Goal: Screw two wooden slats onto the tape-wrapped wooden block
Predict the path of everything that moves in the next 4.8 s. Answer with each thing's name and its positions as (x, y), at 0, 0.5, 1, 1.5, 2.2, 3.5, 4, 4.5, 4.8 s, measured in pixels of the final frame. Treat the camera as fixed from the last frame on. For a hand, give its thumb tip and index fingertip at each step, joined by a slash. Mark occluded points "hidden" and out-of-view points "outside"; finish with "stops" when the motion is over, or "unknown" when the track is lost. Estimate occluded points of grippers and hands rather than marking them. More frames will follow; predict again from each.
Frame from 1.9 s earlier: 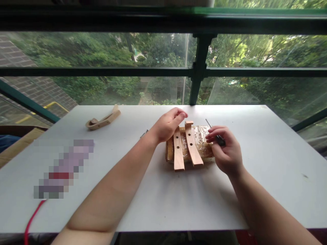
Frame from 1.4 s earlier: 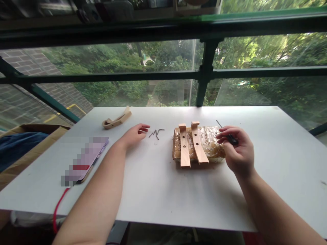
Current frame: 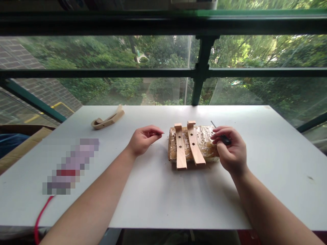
small black-handled screwdriver: (223, 138) (220, 138) (209, 132) (206, 130) (202, 133) (213, 139) stops
small dark metal screw: (162, 134) (176, 141) hidden hidden hidden hidden hidden hidden hidden
left hand: (162, 136)/(162, 135) (176, 142)/(178, 135) (180, 143)/(183, 140) (179, 143)/(181, 139) (178, 143)/(181, 138) (193, 135)/(194, 135) (193, 133)/(192, 134) (191, 135)/(190, 136) (190, 135)/(189, 135)
right hand: (218, 144)/(216, 138) (216, 143)/(213, 138) (208, 147)/(198, 142) (205, 148)/(195, 143) (204, 148)/(191, 140) (211, 142)/(204, 132) (210, 142)/(203, 135) stops

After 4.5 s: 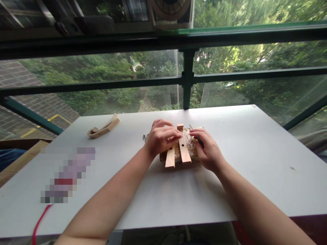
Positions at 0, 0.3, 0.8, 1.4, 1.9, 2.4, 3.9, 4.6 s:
small black-handled screwdriver: (199, 140) (199, 140) (199, 140) (199, 140) (200, 139) (200, 140) (199, 139) (195, 128)
right hand: (197, 142)/(190, 136) (197, 143)/(190, 136) (196, 142)/(189, 136) (197, 143)/(191, 137) (198, 142)/(195, 138) (197, 142)/(194, 138) (196, 143)/(193, 138) (192, 132)/(194, 125)

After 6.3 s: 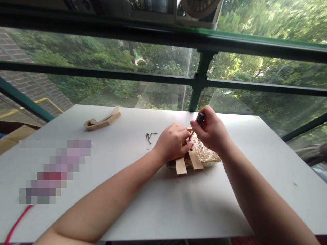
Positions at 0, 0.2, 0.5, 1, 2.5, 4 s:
left hand: (191, 143)/(188, 140) (192, 143)/(188, 140) (190, 134)/(186, 134) (194, 134)/(192, 133) (194, 136)/(191, 134) (194, 134)/(194, 133)
right hand: (193, 125)/(200, 121) (190, 124)/(196, 120) (189, 125)/(194, 120) (190, 122)/(199, 123) (201, 121)/(198, 119) (198, 125)/(195, 119)

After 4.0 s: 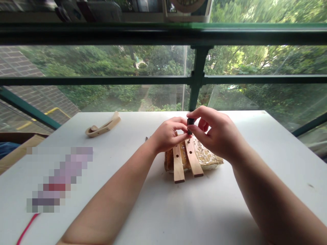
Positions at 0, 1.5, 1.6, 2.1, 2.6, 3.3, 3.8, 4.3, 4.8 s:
right hand: (194, 127)/(190, 121) (197, 132)/(186, 124) (196, 131)/(187, 125) (192, 130)/(196, 129) (189, 130)/(190, 126) (191, 130)/(195, 126) (189, 130)/(199, 127) (196, 131)/(190, 124) (197, 132)/(188, 121)

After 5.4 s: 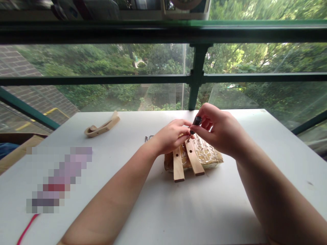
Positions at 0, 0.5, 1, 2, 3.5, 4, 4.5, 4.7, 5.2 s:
small black-handled screwdriver: (196, 124) (196, 124) (194, 127) (195, 125) (193, 127) (190, 127) (195, 127) (193, 129) (193, 129)
left hand: (190, 136)/(194, 139) (191, 137)/(193, 133) (191, 136)/(193, 135) (193, 137)/(192, 134) (197, 120)/(197, 120) (187, 121)/(196, 120) (191, 123)/(199, 124) (191, 123)/(198, 124) (193, 123)/(195, 123)
right hand: (195, 129)/(201, 124) (194, 128)/(204, 124) (201, 130)/(187, 123) (192, 128)/(201, 125) (192, 129)/(196, 128) (192, 132)/(190, 129) (189, 130)/(195, 132) (191, 134)/(192, 133) (190, 132)/(200, 134)

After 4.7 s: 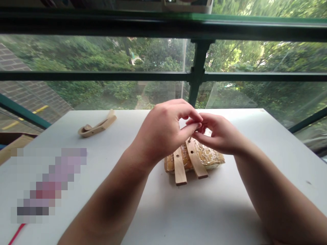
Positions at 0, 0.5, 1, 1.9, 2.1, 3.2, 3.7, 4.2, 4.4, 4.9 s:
left hand: (194, 123)/(202, 124) (196, 123)/(198, 123) (196, 124)/(198, 123) (196, 123)/(199, 123) (197, 123)/(200, 122) (196, 124)/(204, 123) (193, 124)/(202, 125) (194, 127)/(200, 127) (194, 128)/(199, 130) (196, 127)/(195, 125)
right hand: (194, 135)/(194, 133) (192, 132)/(203, 134) (196, 135)/(197, 136) (196, 132)/(201, 135) (192, 131)/(207, 133) (193, 130)/(207, 132) (195, 135)/(195, 136) (190, 133)/(197, 133) (191, 137)/(186, 135) (190, 133)/(199, 139)

